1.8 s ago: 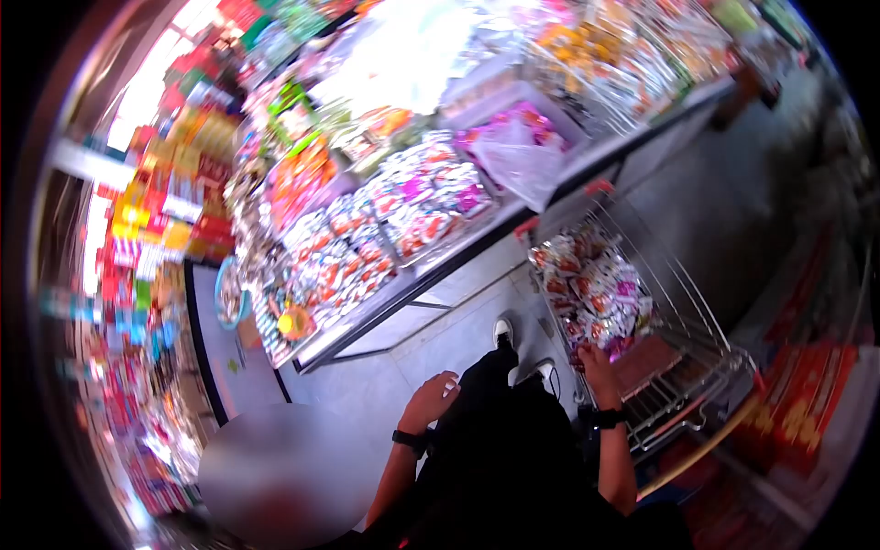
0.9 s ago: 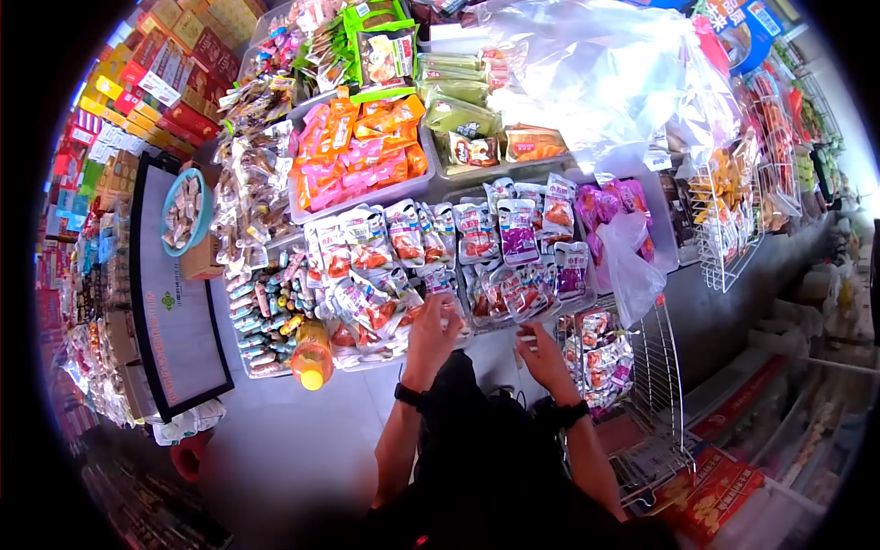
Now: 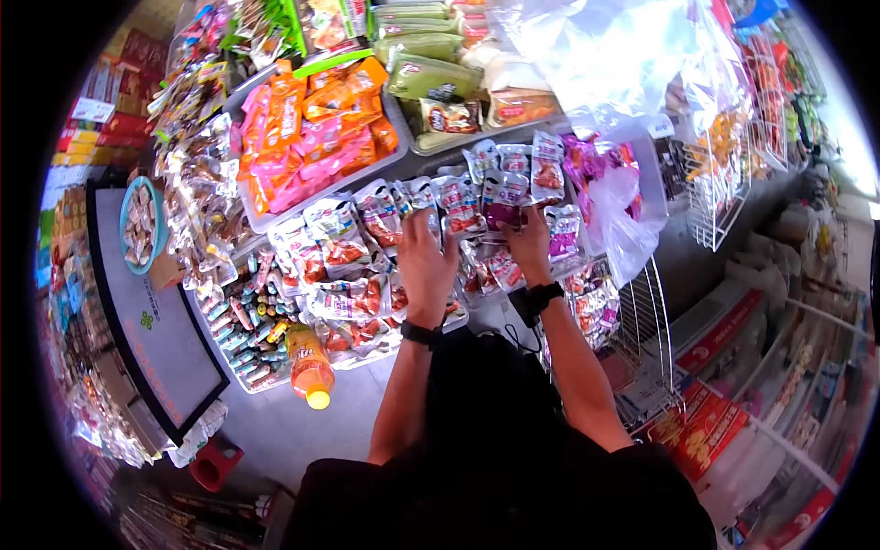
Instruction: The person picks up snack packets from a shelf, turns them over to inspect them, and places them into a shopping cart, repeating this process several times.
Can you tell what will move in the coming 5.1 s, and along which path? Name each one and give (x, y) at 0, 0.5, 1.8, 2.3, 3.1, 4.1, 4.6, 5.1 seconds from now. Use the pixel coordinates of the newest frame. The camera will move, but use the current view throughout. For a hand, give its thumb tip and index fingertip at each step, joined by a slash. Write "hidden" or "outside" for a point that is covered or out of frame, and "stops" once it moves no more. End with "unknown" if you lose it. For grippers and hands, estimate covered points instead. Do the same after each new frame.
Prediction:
purple and white snack packet: (505, 201) (497, 234) (647, 401) (642, 422) (605, 367) hidden hidden hidden
purple and white snack packet: (561, 231) (562, 231) (666, 439) (646, 436) (601, 377) hidden hidden hidden
left hand: (449, 230)/(432, 210) (506, 241)/(486, 223) (664, 430)/(675, 435) (654, 450)/(655, 439) (617, 371)/(617, 359) (596, 388)/(591, 374) (461, 431)/(445, 422) (388, 336)/(385, 322)
right hand: (502, 224)/(519, 206) (560, 236)/(575, 227) (690, 446)/(690, 454) (668, 455)/(663, 446) (625, 379)/(617, 378) (595, 368)/(592, 361) (578, 374)/(583, 359) (418, 323)/(422, 304)

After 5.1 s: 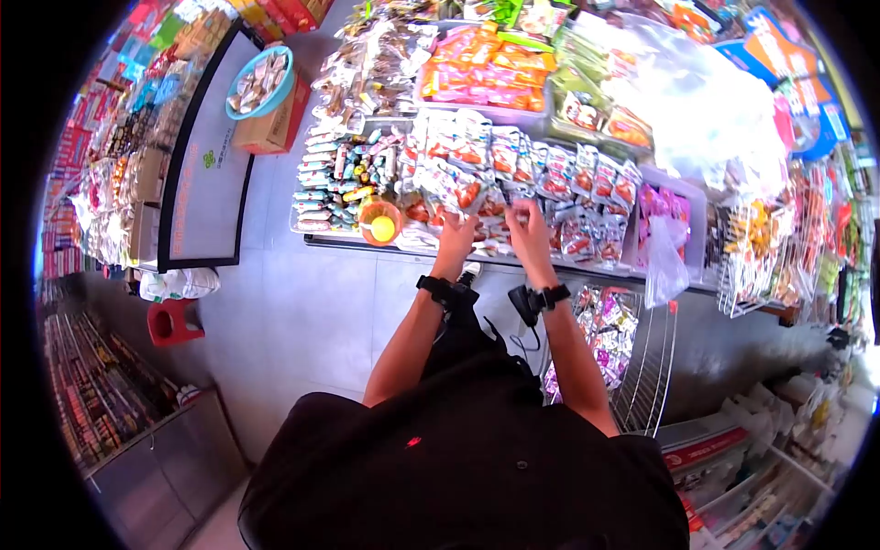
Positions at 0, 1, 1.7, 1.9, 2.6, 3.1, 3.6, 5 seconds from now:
purple and white snack packet: (455, 187) (448, 184) (649, 359) (669, 422) (666, 427) (621, 360) (641, 326) hidden
gold and white snack packet: (470, 140) (478, 138) (709, 428) (697, 490) (668, 471) (621, 400) (626, 377) hidden
left hand: (475, 215)/(472, 213) (460, 201)/(458, 218) (634, 371)/(620, 384) (650, 452)/(634, 446) (663, 436)/(649, 432) (619, 365)/(607, 365) (638, 334)/(636, 326) (481, 218)/(463, 201)
right hand: (508, 211)/(517, 203) (479, 163)/(487, 163) (690, 405)/(698, 395) (684, 468)/(691, 459) (653, 470)/(658, 463) (611, 408)/(608, 405) (608, 390)/(606, 388) (533, 228)/(537, 219)

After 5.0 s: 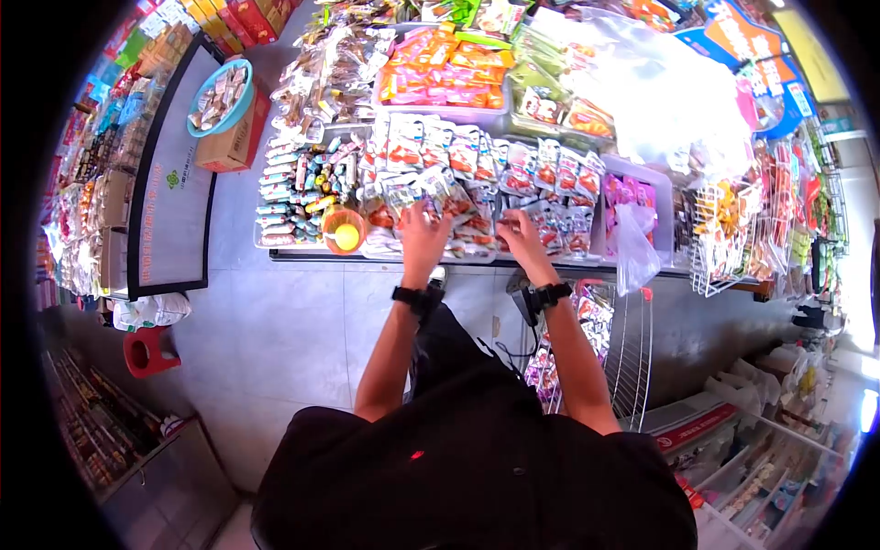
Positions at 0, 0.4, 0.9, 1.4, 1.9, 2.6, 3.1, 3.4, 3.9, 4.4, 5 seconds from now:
gold and white snack packet: (445, 194) (443, 174) (465, 170) (593, 287) (618, 435) (615, 449) (616, 406) (597, 371) (616, 378) hidden hidden
purple and white snack packet: (467, 151) (460, 135) (513, 137) (704, 366) (657, 492) (631, 502) (630, 433) (581, 403) (571, 404) hidden hidden
left hand: (446, 219)/(426, 202) (439, 179)/(418, 155) (460, 166)/(460, 162) (625, 259)/(651, 275) (651, 420)/(655, 433) (644, 449)/(639, 444) (627, 404)/(624, 400) (611, 367)/(608, 360) (619, 386)/(620, 376) (586, 393)/(583, 384) (464, 281)/(458, 272)
right hand: (499, 224)/(502, 216) (465, 165)/(479, 156) (531, 166)/(531, 171) (675, 350)/(669, 345) (650, 476)/(650, 460) (618, 488)/(613, 484) (616, 431)/(608, 429) (577, 397)/(569, 400) (567, 402)/(565, 401) (587, 405)/(592, 399) (522, 306)/(513, 305)

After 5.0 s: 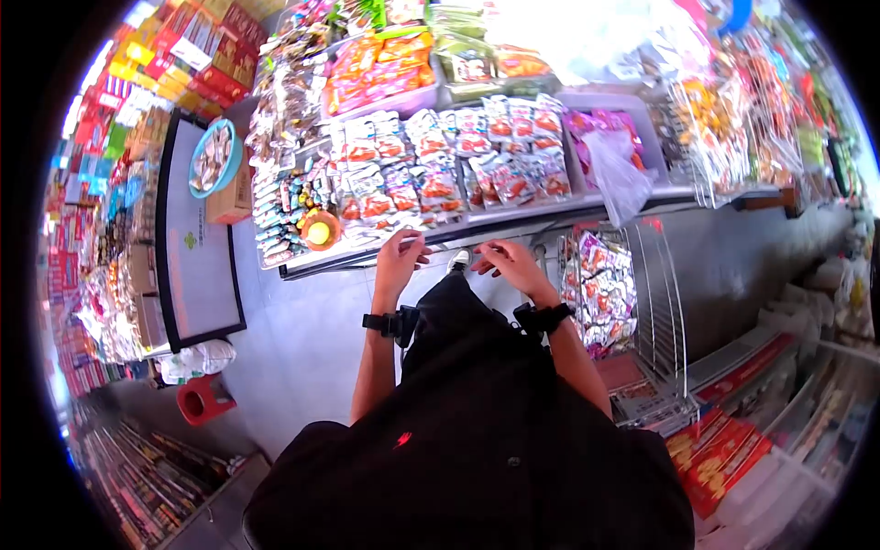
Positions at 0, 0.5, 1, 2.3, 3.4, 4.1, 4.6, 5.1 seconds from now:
gold and white snack packet: (389, 135) (389, 135) (397, 130) (615, 278) (683, 372) (606, 303) (594, 278) hidden
gold and white snack packet: (428, 136) (428, 136) (420, 134) (629, 315) (672, 475) (612, 328) (637, 315) hidden
left hand: (424, 243)/(419, 237) (391, 141)/(376, 124) (400, 141)/(394, 127) (613, 311)/(636, 274) (678, 411)/(692, 420) (616, 322)/(611, 312) (609, 283)/(601, 275) (604, 280)/(601, 280)
right hand: (485, 252)/(479, 254) (425, 143)/(442, 127) (410, 138)/(418, 138) (642, 344)/(645, 318) (682, 491)/(696, 475) (624, 341)/(630, 334) (646, 322)/(644, 319) (629, 345)/(630, 340)

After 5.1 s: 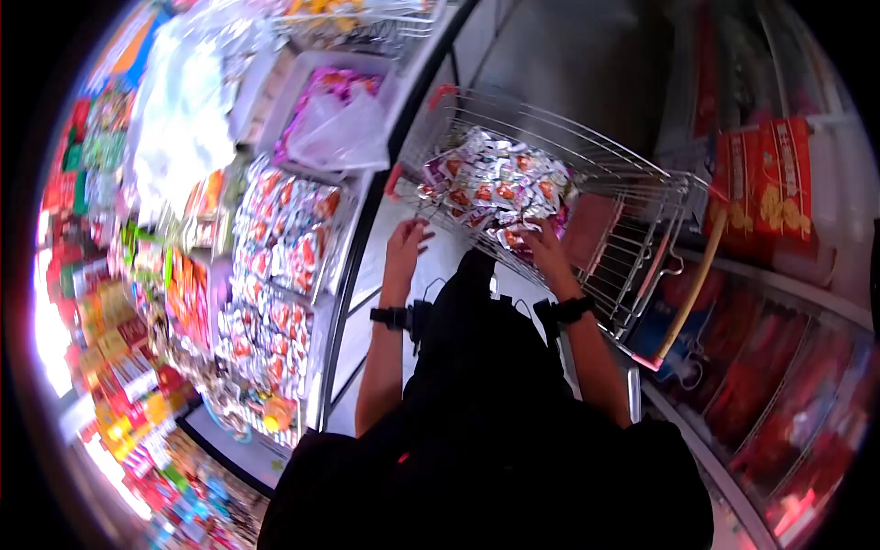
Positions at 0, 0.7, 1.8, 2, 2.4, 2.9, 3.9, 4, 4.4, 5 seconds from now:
purple and white snack packet: hidden (255, 362) (246, 347) (233, 358) (273, 407) (484, 383) (470, 158) (472, 159) hidden hidden
gold and white snack packet: hidden (224, 324) (219, 315) (200, 329) (311, 440) (567, 419) (504, 167) (509, 177) hidden hidden
left hand: (422, 224)/(427, 221) (277, 362)/(275, 357) (245, 351)/(247, 336) (234, 364)/(235, 352) (269, 397)/(284, 394) (481, 393)/(486, 330) (472, 160)/(462, 146) (471, 158)/(464, 151) (430, 242)/(429, 234) (338, 398)/(327, 392)
right hand: (526, 229)/(527, 219) (297, 332)/(293, 318) (240, 306)/(242, 290) (229, 311)/(228, 300) (359, 350)/(312, 354) (576, 370)/(568, 325) (504, 183)/(507, 180) (509, 200)/(519, 195) (510, 257)/(504, 245) (383, 354)/(372, 343)

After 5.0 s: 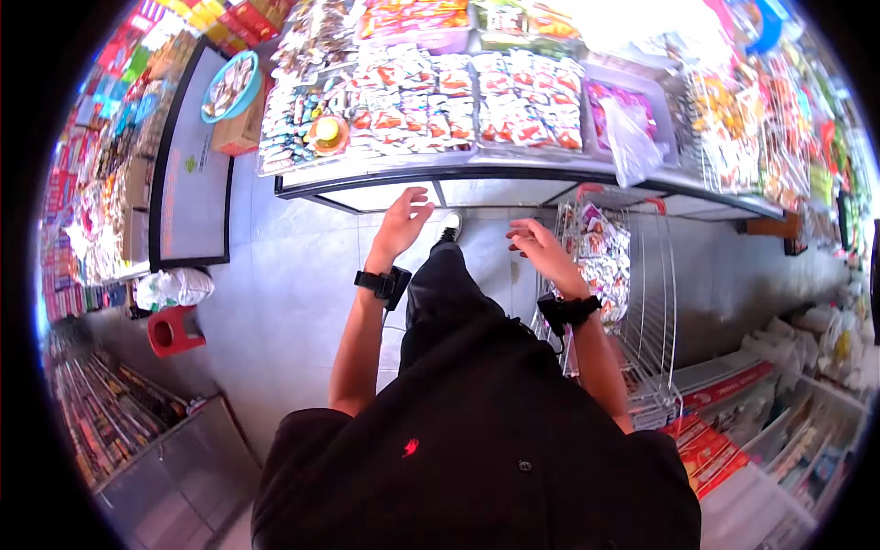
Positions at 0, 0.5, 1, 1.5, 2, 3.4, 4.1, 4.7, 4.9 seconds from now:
red and white snack packet: hidden (396, 55) (410, 52) (449, 59) (636, 189) (680, 294) (630, 241) (617, 248) (617, 248)
purple and white snack packet: hidden (434, 102) (424, 103) (507, 79) (615, 206) (667, 335) (611, 270) (600, 273) (600, 273)
left hand: (431, 205)/(425, 190) (400, 77)/(381, 55) (409, 72)/(399, 57) (424, 53)/(432, 51) (624, 180)/(660, 169) (677, 284)/(675, 280) (622, 234)/(615, 225) (646, 276)/(643, 262) (622, 296)/(627, 275)
right hand: (514, 240)/(512, 225) (419, 128)/(430, 115) (418, 105)/(424, 107) (517, 81)/(507, 72) (628, 214)/(621, 199) (676, 352)/(671, 355) (620, 280)/(611, 286) (774, 365)/(787, 329) (729, 399)/(742, 361)

